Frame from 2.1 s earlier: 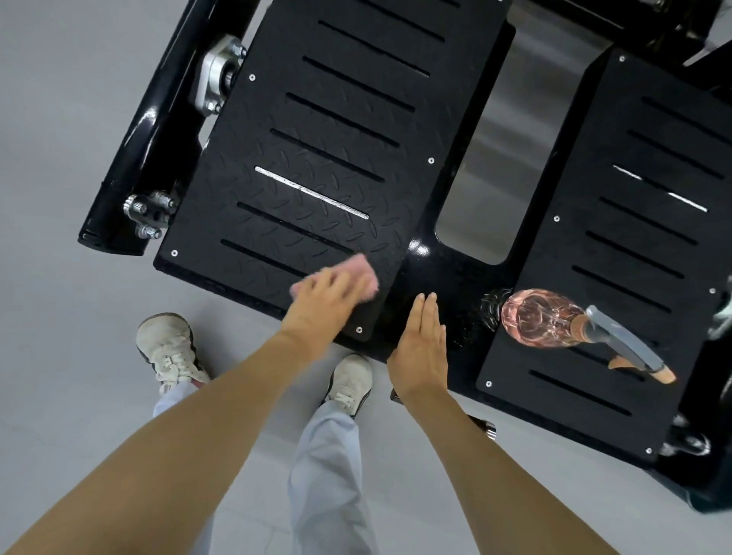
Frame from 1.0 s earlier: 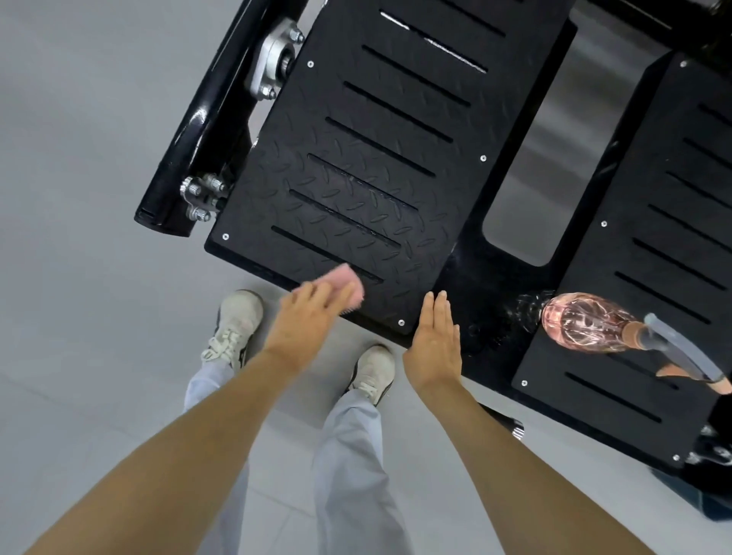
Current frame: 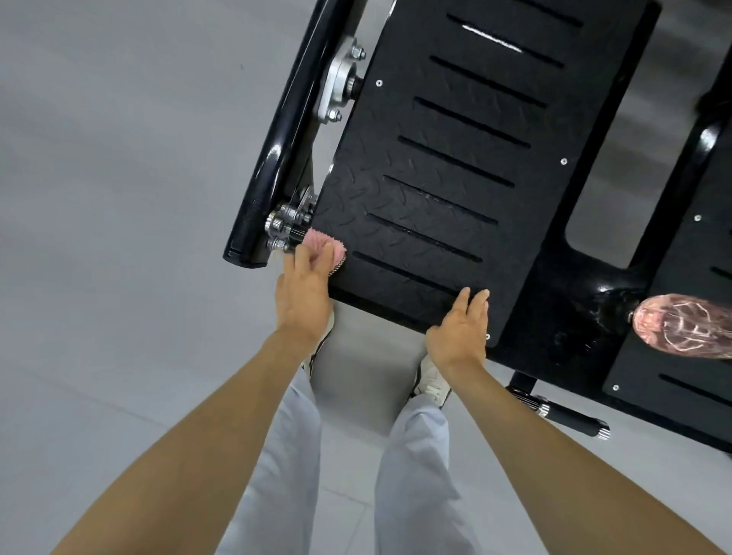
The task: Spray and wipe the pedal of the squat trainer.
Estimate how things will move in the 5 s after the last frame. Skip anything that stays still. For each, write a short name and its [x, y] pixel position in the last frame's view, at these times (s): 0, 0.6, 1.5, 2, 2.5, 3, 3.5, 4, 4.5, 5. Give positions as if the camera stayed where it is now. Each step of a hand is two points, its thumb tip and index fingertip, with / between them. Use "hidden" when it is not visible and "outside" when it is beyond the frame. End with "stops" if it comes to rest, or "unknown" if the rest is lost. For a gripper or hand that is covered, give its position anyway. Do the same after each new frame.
pink cleaning cloth: [323, 251] [422, 289] [419, 290] [342, 265] [371, 218] [480, 260] [401, 230] [390, 169] [424, 194] [510, 230]
left hand: [309, 293]/[328, 248] [423, 305]/[432, 272] [406, 308]/[428, 286] [313, 277]/[343, 246] [357, 244]/[366, 214] [474, 286]/[477, 250] [373, 248]/[405, 217] [357, 184]/[391, 156] [405, 221]/[418, 186] [489, 247]/[517, 216]
right hand: [444, 329]/[474, 288] [474, 334]/[503, 292] [480, 338]/[507, 292] [448, 330]/[470, 290] [469, 310]/[495, 269] [489, 325]/[522, 288] [475, 326]/[498, 279] [464, 288]/[495, 252] [482, 276]/[516, 228] [521, 291]/[549, 240]

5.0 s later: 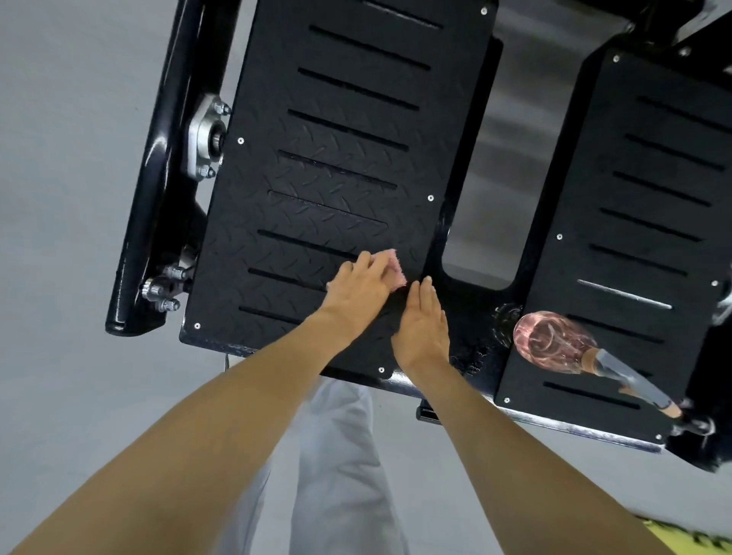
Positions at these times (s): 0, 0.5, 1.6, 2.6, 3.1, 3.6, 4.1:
pink cleaning cloth: [387, 270] [270, 237] [386, 224] [283, 150] [397, 186] [336, 172] [289, 99]
left hand: [368, 288]/[392, 255] [245, 261]/[269, 225] [367, 252]/[381, 207] [253, 173]/[270, 144] [384, 208]/[392, 178] [313, 184]/[336, 156] [262, 115]/[277, 97]
right hand: [401, 328]/[422, 276] [389, 312]/[407, 261] [398, 288]/[428, 240] [396, 249]/[425, 201] [400, 226]/[440, 172] [409, 218]/[436, 171] [414, 181]/[443, 135]

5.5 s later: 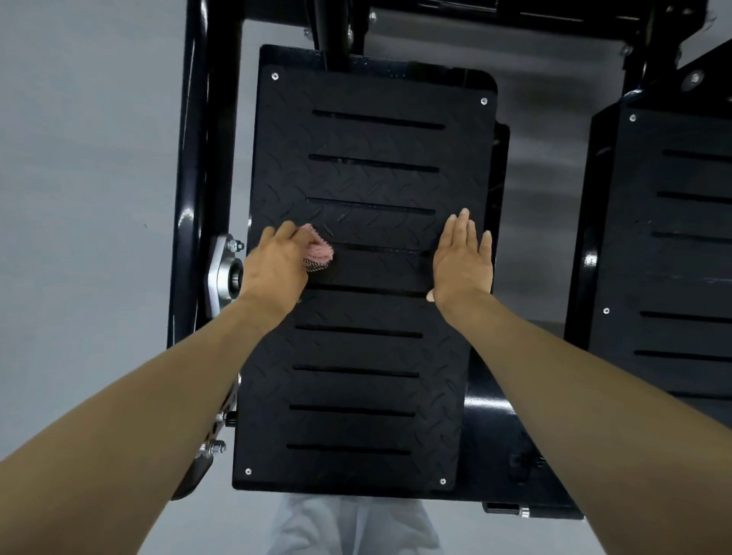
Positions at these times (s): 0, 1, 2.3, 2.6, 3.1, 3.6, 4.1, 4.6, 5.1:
pink cleaning cloth: [315, 249] [456, 215] [371, 162] [454, 170] [337, 164] [336, 112] [459, 131] [329, 122] [272, 59]
left hand: [285, 255]/[304, 231] [441, 225]/[452, 201] [352, 186]/[356, 150] [433, 190]/[445, 165] [304, 182]/[331, 142] [321, 136]/[317, 100] [433, 145]/[447, 115] [295, 141]/[319, 94] [267, 93]/[257, 68]

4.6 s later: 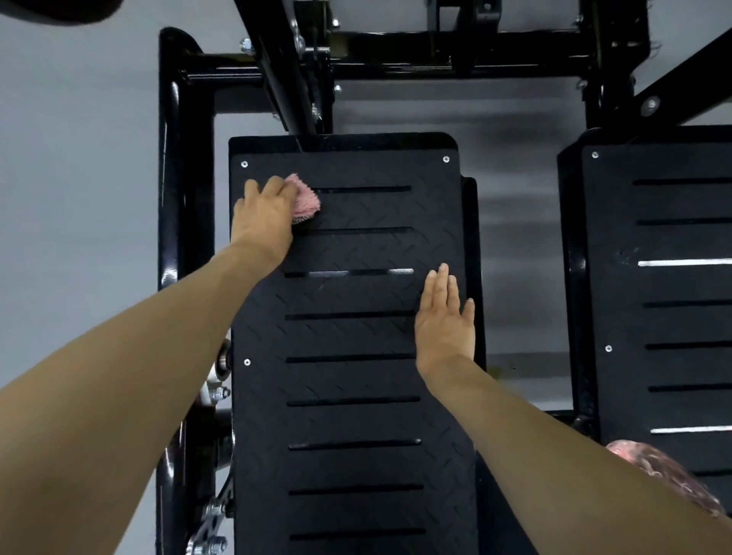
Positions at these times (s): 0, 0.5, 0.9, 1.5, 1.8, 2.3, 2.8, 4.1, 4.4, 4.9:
pink cleaning cloth: [300, 199] [240, 151] [351, 140] [459, 174] [462, 230] [458, 244] [468, 394] [473, 532] outside outside
left hand: [268, 221]/[288, 175] [237, 182]/[227, 160] [346, 176]/[345, 127] [439, 207]/[485, 162] [436, 254]/[488, 221] [430, 265]/[484, 233] [443, 401]/[489, 396] outside/[508, 526] outside outside
right hand: [442, 354]/[439, 270] [439, 354]/[441, 271] [438, 348]/[442, 270] [429, 349]/[443, 268] [424, 354]/[476, 296] [509, 409]/[495, 379] [502, 444]/[500, 427] outside/[533, 496] outside/[507, 544] outside

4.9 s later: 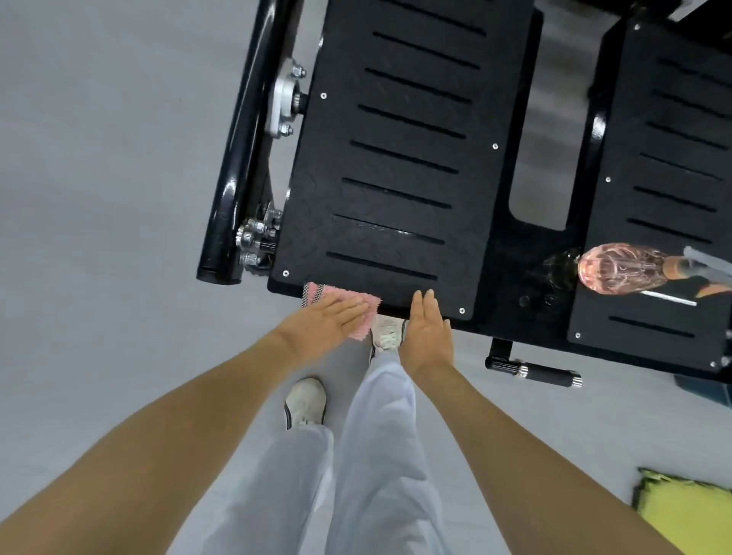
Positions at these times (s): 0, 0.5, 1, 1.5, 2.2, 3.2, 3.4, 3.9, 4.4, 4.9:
pink cleaning cloth: [342, 308] [244, 295] [276, 161] [330, 51] outside outside outside [337, 25] [314, 122] [294, 203]
left hand: [333, 324]/[372, 303] [230, 313]/[271, 282] [250, 152]/[265, 127] [315, 62]/[335, 50] outside outside outside [319, 35]/[327, 31] [295, 134]/[307, 116] [276, 219]/[285, 194]
right hand: [408, 337]/[425, 286] [353, 308]/[345, 258] [389, 193]/[385, 143] [399, 100]/[399, 53] [359, 91]/[395, 8] [361, 96]/[396, 8] [361, 93]/[397, 5] [356, 123]/[378, 72] [353, 170]/[368, 124] [339, 229]/[344, 180]

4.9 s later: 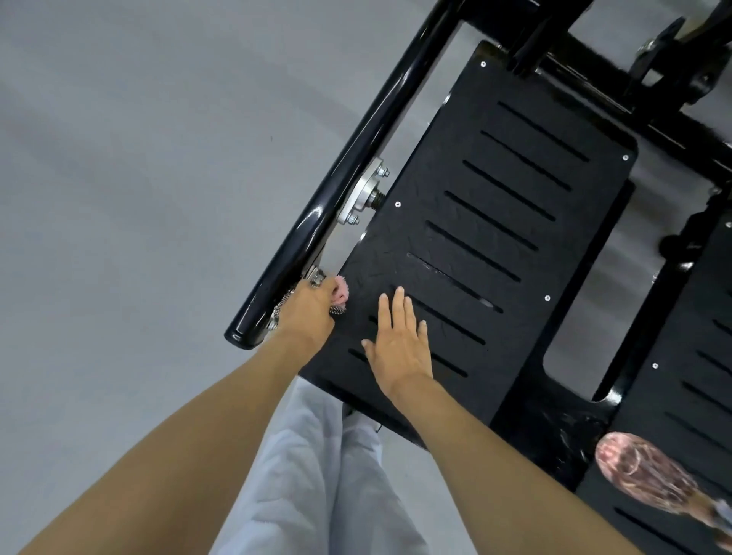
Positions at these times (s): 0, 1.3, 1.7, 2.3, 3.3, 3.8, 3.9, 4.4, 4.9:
pink cleaning cloth: [335, 294] [321, 425] [372, 433] [540, 522] outside outside outside outside outside
clear pink spray bottle with grey trigger head: [667, 485] [667, 485] [667, 485] [667, 485] [665, 491] outside outside outside outside
left hand: [314, 307]/[330, 282] [315, 423]/[331, 427] [377, 404]/[386, 400] [581, 503]/[563, 487] outside outside outside outside outside
right hand: [368, 336]/[388, 290] [361, 433]/[390, 389] [415, 423]/[412, 423] [548, 502]/[518, 508] outside outside outside outside outside

